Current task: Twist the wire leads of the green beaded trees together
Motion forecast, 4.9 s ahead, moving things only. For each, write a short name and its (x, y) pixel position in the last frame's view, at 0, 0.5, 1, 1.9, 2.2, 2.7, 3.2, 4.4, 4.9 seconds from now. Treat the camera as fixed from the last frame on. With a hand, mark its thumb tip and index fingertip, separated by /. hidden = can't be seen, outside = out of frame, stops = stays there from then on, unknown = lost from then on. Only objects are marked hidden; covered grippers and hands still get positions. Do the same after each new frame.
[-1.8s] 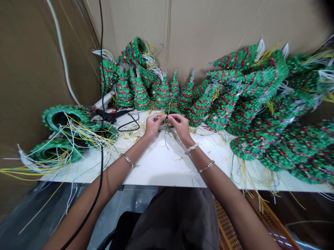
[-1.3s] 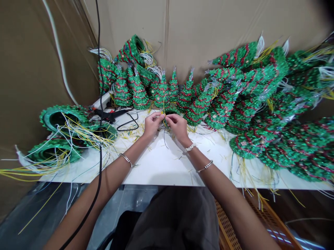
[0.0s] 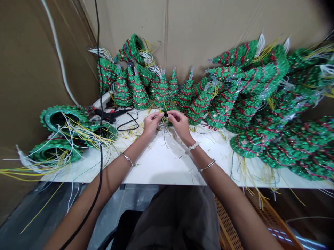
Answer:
left hand: (165, 112)/(162, 116) (164, 112)/(162, 115) (165, 113)/(162, 115) (168, 119)/(164, 121) (165, 113)/(161, 117) (165, 115)/(163, 121) (161, 113)/(165, 111) (164, 121)/(161, 125) (162, 121)/(163, 122)
right hand: (168, 115)/(166, 114) (170, 121)/(163, 116) (170, 122)/(163, 116) (164, 120)/(162, 123) (163, 120)/(162, 122) (163, 119)/(162, 124) (164, 120)/(165, 125) (168, 124)/(165, 125) (167, 122)/(165, 122)

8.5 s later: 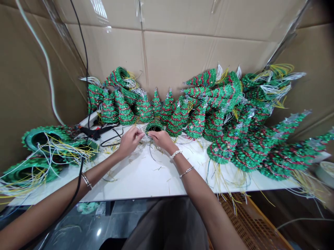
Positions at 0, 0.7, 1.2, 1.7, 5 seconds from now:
green beaded tree with wire leads: (154, 127) (154, 127) (154, 127) (154, 127) (261, 56)
left hand: (144, 134)/(142, 136) (146, 135)/(143, 137) (145, 134)/(143, 136) (144, 135)/(144, 136) (150, 140)/(148, 139)
right hand: (149, 135)/(148, 135) (150, 135)/(148, 136) (149, 135)/(148, 134) (149, 135)/(149, 139) (258, 84)/(259, 85)

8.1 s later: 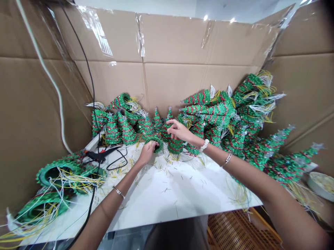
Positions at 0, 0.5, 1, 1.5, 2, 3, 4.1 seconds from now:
green beaded tree with wire leads: (153, 143) (156, 148) (160, 149) stops
left hand: (156, 142)/(158, 146) (162, 155)/(161, 158) (162, 165)/(159, 165) (154, 153)/(157, 151) (154, 154)/(156, 154) (156, 155)/(156, 154) (155, 159)/(156, 156)
right hand: (168, 131)/(166, 124) (161, 146)/(159, 148) (157, 154)/(157, 154) (160, 153)/(159, 155) (160, 153)/(159, 155) (161, 155)/(158, 160) (157, 159)/(158, 160)

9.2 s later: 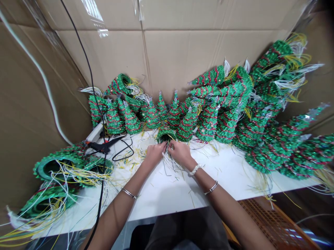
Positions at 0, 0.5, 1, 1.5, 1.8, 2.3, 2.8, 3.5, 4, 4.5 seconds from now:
right hand: (170, 147)/(170, 147) (169, 147)/(168, 144) (169, 146)/(166, 144) (170, 147)/(166, 147) (169, 147)/(167, 148) (169, 150)/(168, 152) (169, 149)/(168, 153) (165, 148)/(166, 153) (167, 151)/(167, 154) (170, 148)/(166, 148)

